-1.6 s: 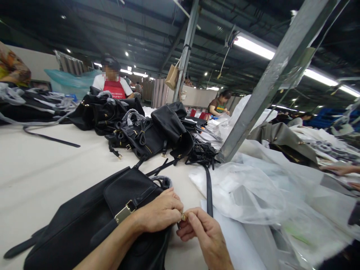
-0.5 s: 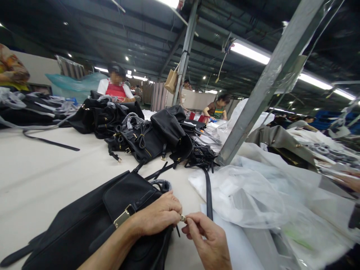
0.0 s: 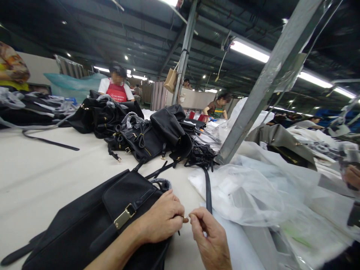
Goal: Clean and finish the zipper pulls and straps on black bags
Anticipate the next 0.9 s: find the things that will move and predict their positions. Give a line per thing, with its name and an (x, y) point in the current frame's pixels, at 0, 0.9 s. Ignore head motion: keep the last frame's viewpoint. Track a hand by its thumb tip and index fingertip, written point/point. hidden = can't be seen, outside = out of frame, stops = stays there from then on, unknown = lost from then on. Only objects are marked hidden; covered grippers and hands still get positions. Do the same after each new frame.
right hand: (191, 214)/(189, 226) (186, 221)/(182, 214)

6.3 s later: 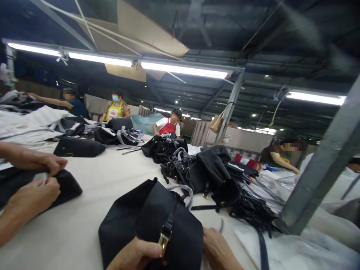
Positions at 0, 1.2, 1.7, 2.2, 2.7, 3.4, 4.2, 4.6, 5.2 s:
black backpack with gold buckle and tag: (152, 229) (147, 228) (161, 221) (171, 230) (184, 264) (192, 267) (191, 260) (189, 259) (190, 256)
right hand: (206, 246)/(197, 246) (196, 217)/(200, 219) (190, 169)/(188, 171) (198, 198)/(202, 200) (217, 229)/(204, 219) outside/(208, 269) outside/(218, 257) outside/(215, 261) outside

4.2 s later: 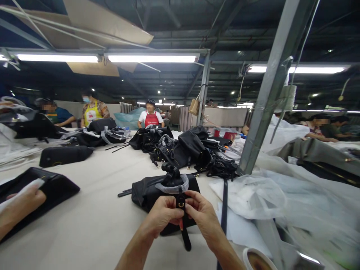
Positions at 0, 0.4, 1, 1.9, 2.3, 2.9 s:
left hand: (183, 215)/(184, 211) (182, 217)/(178, 218) (182, 217)/(182, 213) (190, 216)/(187, 214) (184, 219)/(177, 205) (180, 215)/(183, 222)
right hand: (182, 204)/(184, 194) (182, 213)/(183, 197) (183, 208)/(188, 206) (186, 214)/(188, 208) (185, 210)/(191, 210) (187, 211)/(193, 210)

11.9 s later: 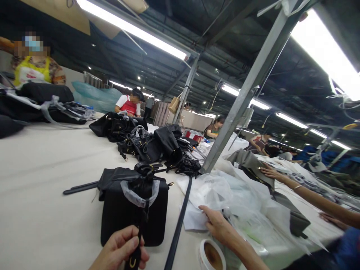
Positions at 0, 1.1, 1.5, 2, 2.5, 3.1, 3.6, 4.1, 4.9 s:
black backpack with gold buckle and tag: (134, 208) (135, 207) (135, 208) (135, 208) (134, 208) (137, 209) (134, 210) (141, 213) (141, 214)
small translucent wrapping sheet: (195, 218) (195, 218) (195, 218) (195, 218) (194, 216) (198, 219) (223, 194) (186, 257) (178, 267)
left hand: (141, 235)/(141, 246) (142, 235)/(142, 245) (143, 234)/(142, 245) (142, 235)/(142, 246) (142, 237)/(141, 249) (180, 213)/(181, 221) (178, 209)/(177, 211) (173, 239)/(163, 245) (162, 238)/(160, 238)
right hand: (210, 224)/(199, 209) (200, 224)/(210, 229) (199, 221)/(208, 230) (206, 220)/(197, 211) (205, 220)/(200, 215) (200, 221)/(200, 223) (217, 197)/(217, 199) (180, 238)/(179, 256) (169, 261)/(161, 246)

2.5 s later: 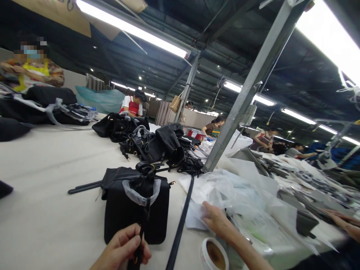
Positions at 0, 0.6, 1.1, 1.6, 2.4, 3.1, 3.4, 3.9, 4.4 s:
black backpack with gold buckle and tag: (136, 207) (139, 208) (136, 209) (143, 212) (142, 213) (143, 207) stops
small translucent wrapping sheet: (196, 215) (200, 218) (225, 193) (187, 256) (178, 266) (182, 242) (178, 237) (178, 238) (172, 249)
left hand: (143, 235)/(143, 247) (182, 212)/(182, 220) (180, 208)/(179, 210) (174, 238)/(165, 243) (164, 237)/(161, 236) (177, 233)/(178, 233) (174, 231)/(176, 237) (175, 248)/(172, 239) (155, 231)/(165, 243)
right hand: (208, 219)/(202, 214) (203, 221)/(202, 222) (219, 196)/(219, 198) (181, 237)/(181, 255) (171, 260)/(163, 244) unknown

